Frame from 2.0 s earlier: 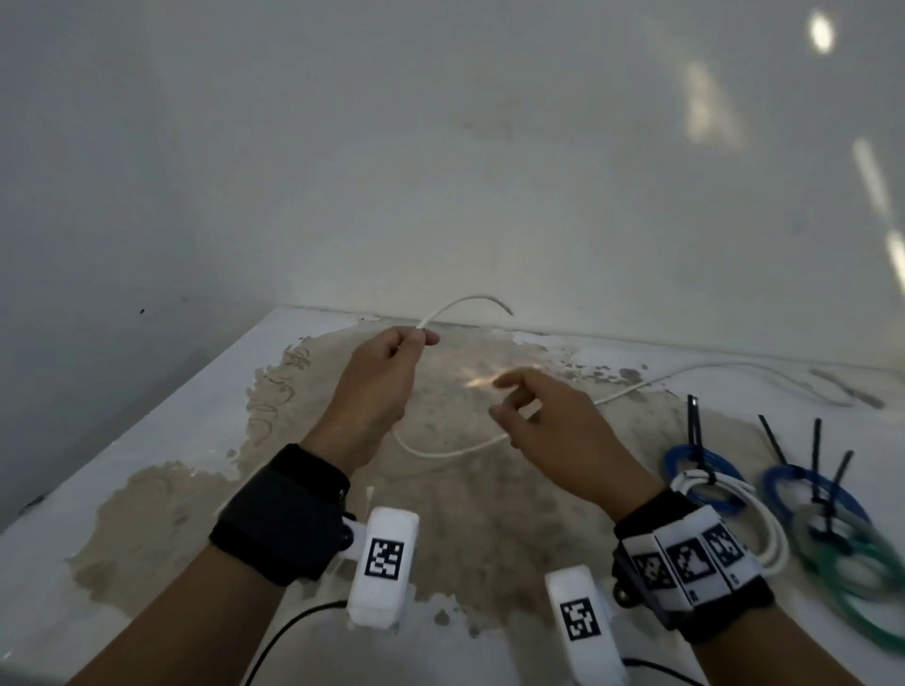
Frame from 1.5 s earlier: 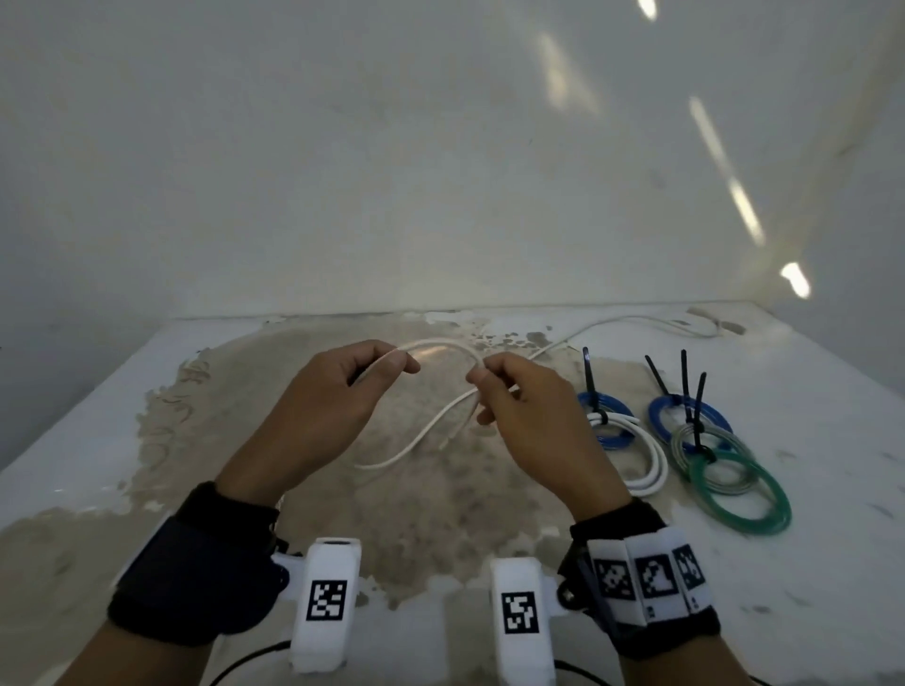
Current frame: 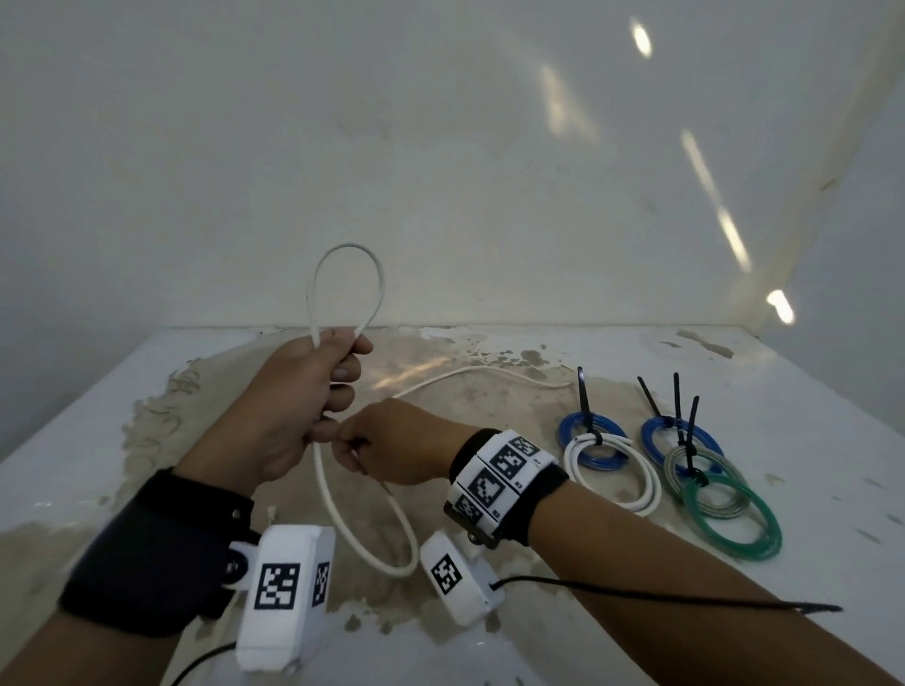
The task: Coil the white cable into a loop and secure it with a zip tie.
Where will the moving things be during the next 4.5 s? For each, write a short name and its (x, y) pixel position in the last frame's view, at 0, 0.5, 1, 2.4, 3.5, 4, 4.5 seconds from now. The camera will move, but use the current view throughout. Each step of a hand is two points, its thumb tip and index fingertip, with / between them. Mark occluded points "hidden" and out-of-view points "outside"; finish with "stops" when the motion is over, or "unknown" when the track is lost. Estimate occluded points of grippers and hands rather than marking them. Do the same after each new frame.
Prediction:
white cable: (328, 488) (381, 432) (433, 382) (437, 479) (444, 425) (404, 345) (423, 387)
left hand: (348, 328)/(366, 348) (380, 354)/(395, 372) (407, 391)/(430, 377) (424, 385)/(429, 406) (422, 378)/(445, 410) (343, 310)/(369, 324) (372, 341)/(385, 361)
right hand: (370, 450)/(358, 473) (433, 365)/(404, 371) (477, 366)/(462, 381) (437, 398)/(427, 417) (459, 370)/(443, 386) (445, 387)/(402, 437) (462, 386)/(433, 399)

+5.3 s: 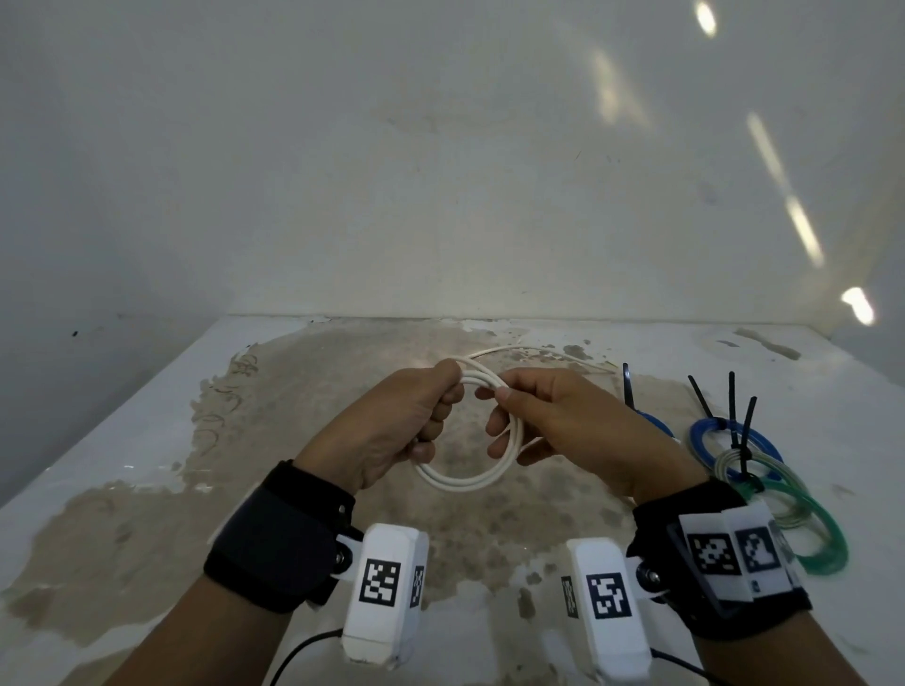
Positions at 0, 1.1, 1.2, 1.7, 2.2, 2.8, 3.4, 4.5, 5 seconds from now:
white cable: (468, 427) (486, 395) (484, 396) (438, 324) (416, 322) (455, 374) (466, 418) (495, 398) (497, 381)
left hand: (457, 369)/(444, 394) (463, 347)/(475, 378) (460, 348)/(474, 379) (394, 294)/(412, 313) (365, 306)/(385, 318) (414, 336)/(427, 354) (453, 365)/(455, 393) (461, 332)/(475, 361) (474, 343)/(493, 364)
right hand: (497, 382)/(472, 394) (507, 338)/(486, 361) (503, 337)/(483, 359) (500, 344)/(476, 398) (474, 364)/(453, 372) (493, 369)/(471, 363) (502, 353)/(476, 350) (506, 342)/(506, 378) (513, 313)/(503, 345)

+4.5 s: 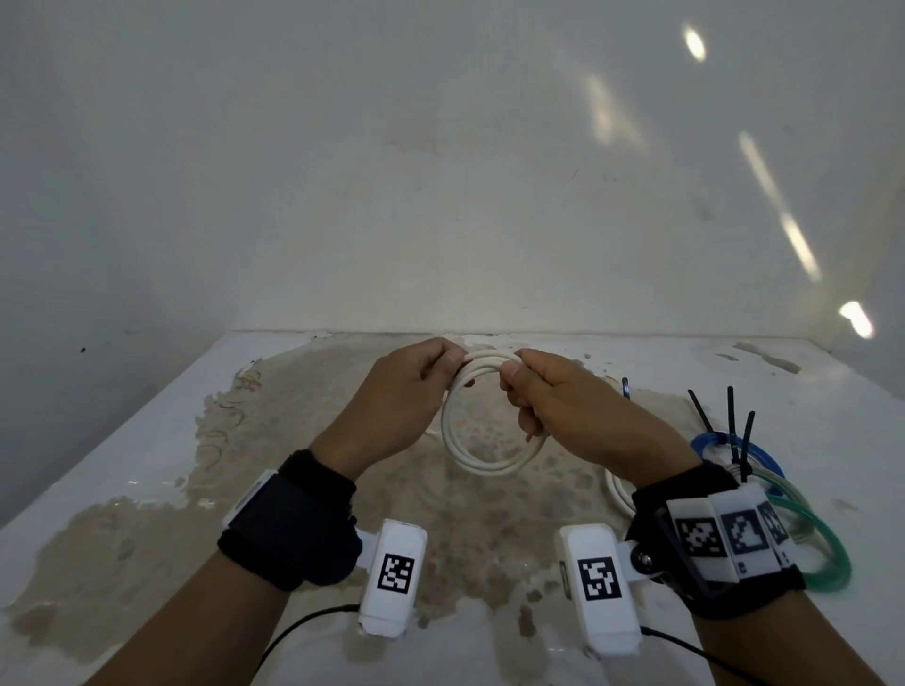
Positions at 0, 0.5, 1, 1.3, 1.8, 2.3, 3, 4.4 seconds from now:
white cable: (493, 413) (495, 396) (441, 343) (416, 332) (443, 355) (459, 369) (444, 369) (469, 410)
left hand: (460, 348)/(474, 377) (472, 360)/(491, 379) (396, 318)/(414, 334) (367, 319)/(385, 331) (390, 337)/(409, 352) (406, 342)/(420, 361) (392, 334)/(409, 355) (445, 358)/(439, 397)
right hand: (504, 358)/(503, 394) (510, 329)/(501, 361) (501, 352)/(485, 378) (452, 410)/(436, 435) (527, 364)/(503, 366) (533, 368)/(518, 371) (538, 350)/(511, 348) (494, 369)/(477, 332)

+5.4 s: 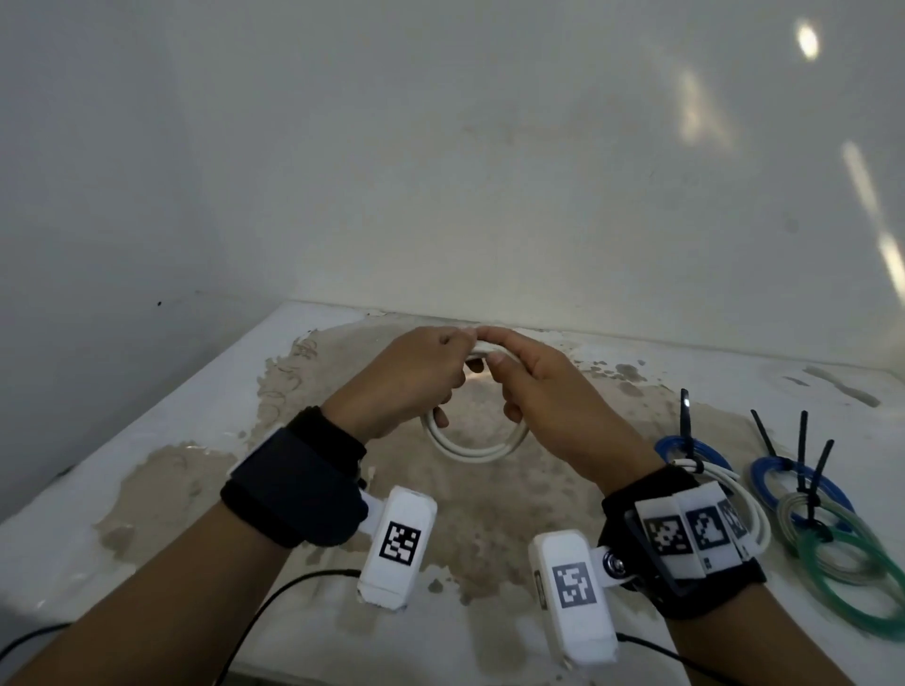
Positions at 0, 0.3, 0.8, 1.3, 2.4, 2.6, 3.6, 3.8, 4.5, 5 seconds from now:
white cable: (477, 406) (390, 413) (296, 412) (329, 402) (460, 406) (459, 406) (464, 406) (457, 429) (488, 426) (479, 421)
white zip tie: hidden (348, 501) (318, 542) (449, 411) (547, 394) (532, 396) (530, 388) (527, 411) (515, 418) (480, 421)
left hand: (467, 327)/(478, 367) (385, 341)/(383, 374) (275, 346)/(278, 381) (302, 343)/(313, 373) (442, 344)/(451, 374) (443, 344)/(452, 373) (454, 341)/(463, 381) (470, 363)/(471, 397) (475, 362)/(480, 394) (474, 356)/(488, 389)
right hand: (489, 347)/(462, 331) (400, 355)/(375, 339) (341, 536)/(324, 532) (469, 398)/(469, 413) (557, 371)/(557, 357) (549, 375)/(551, 364) (537, 383)/(542, 377) (504, 426)/(495, 396) (518, 401)/(518, 400) (486, 438)/(480, 429)

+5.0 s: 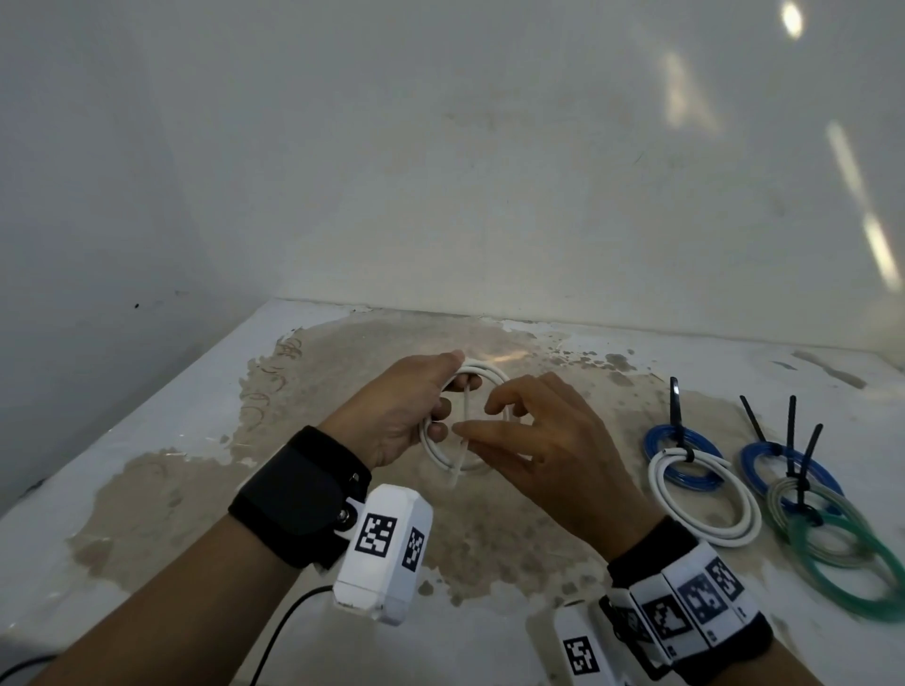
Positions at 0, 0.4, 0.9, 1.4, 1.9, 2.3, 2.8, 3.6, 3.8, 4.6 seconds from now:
white cable: (467, 417) (476, 397) (487, 391) (495, 389) (496, 393) (490, 405) (485, 409) (484, 412) (483, 413) (488, 427)
white zip tie: (465, 419) (506, 386) (502, 346) (503, 350) (505, 351) (511, 351) (508, 348) (505, 348) (506, 348) (513, 368)
left hand: (460, 351)/(475, 384) (468, 332)/(473, 379) (488, 341)/(488, 373) (501, 359)/(502, 382) (500, 357)/(503, 383) (497, 343)/(502, 366) (491, 341)/(512, 349) (488, 344)/(510, 347) (490, 342)/(516, 352) (505, 350)/(527, 371)
right hand: (474, 435)/(467, 425) (505, 391)/(489, 382) (512, 345)/(517, 326) (507, 350)/(502, 328) (509, 355)/(499, 336) (512, 350)/(502, 332) (509, 346)/(502, 326) (504, 343)/(505, 333) (508, 338)/(511, 328) (512, 334)/(505, 359)

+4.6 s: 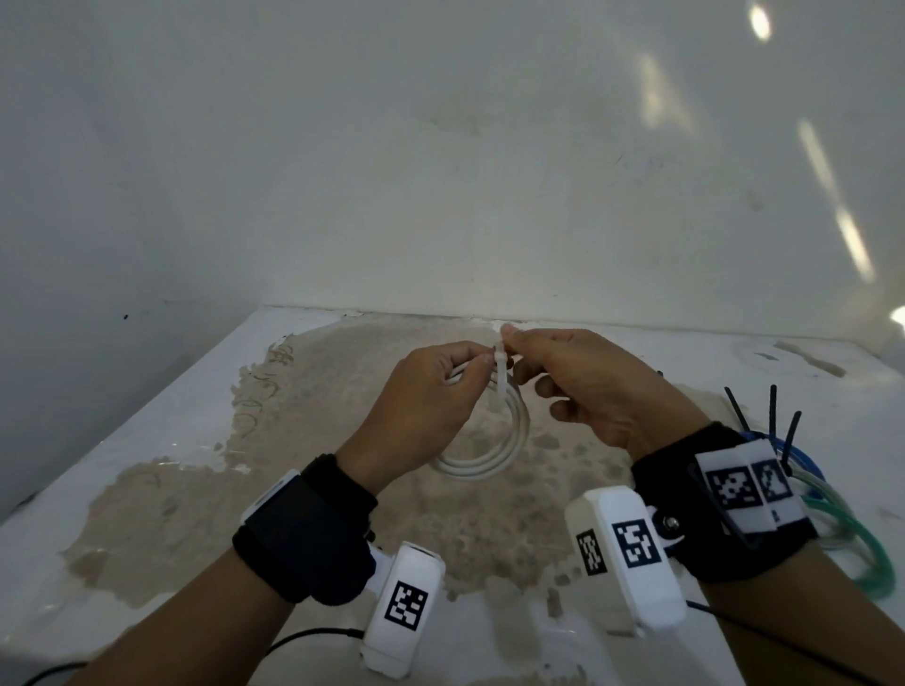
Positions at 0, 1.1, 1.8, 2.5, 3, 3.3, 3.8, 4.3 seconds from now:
white cable: (478, 423) (485, 418) (492, 421) (498, 403) (509, 385) (512, 385) (525, 407) (532, 417)
white zip tie: (501, 365) (487, 345) (507, 319) (488, 319) (516, 312) (519, 308) (542, 331) (544, 333)
left hand: (492, 348)/(514, 368) (465, 341)/(492, 361) (508, 331)/(505, 372) (487, 328)/(500, 346) (481, 323)/(493, 353) (522, 298)/(532, 323) (543, 319)/(553, 345) (539, 331)/(553, 350)
right hand: (498, 332)/(493, 357) (503, 343)/(492, 391) (497, 314)/(496, 323) (522, 348)/(497, 363) (549, 347)/(524, 332) (548, 348)/(520, 333) (541, 308)/(521, 321) (544, 311)/(524, 321)

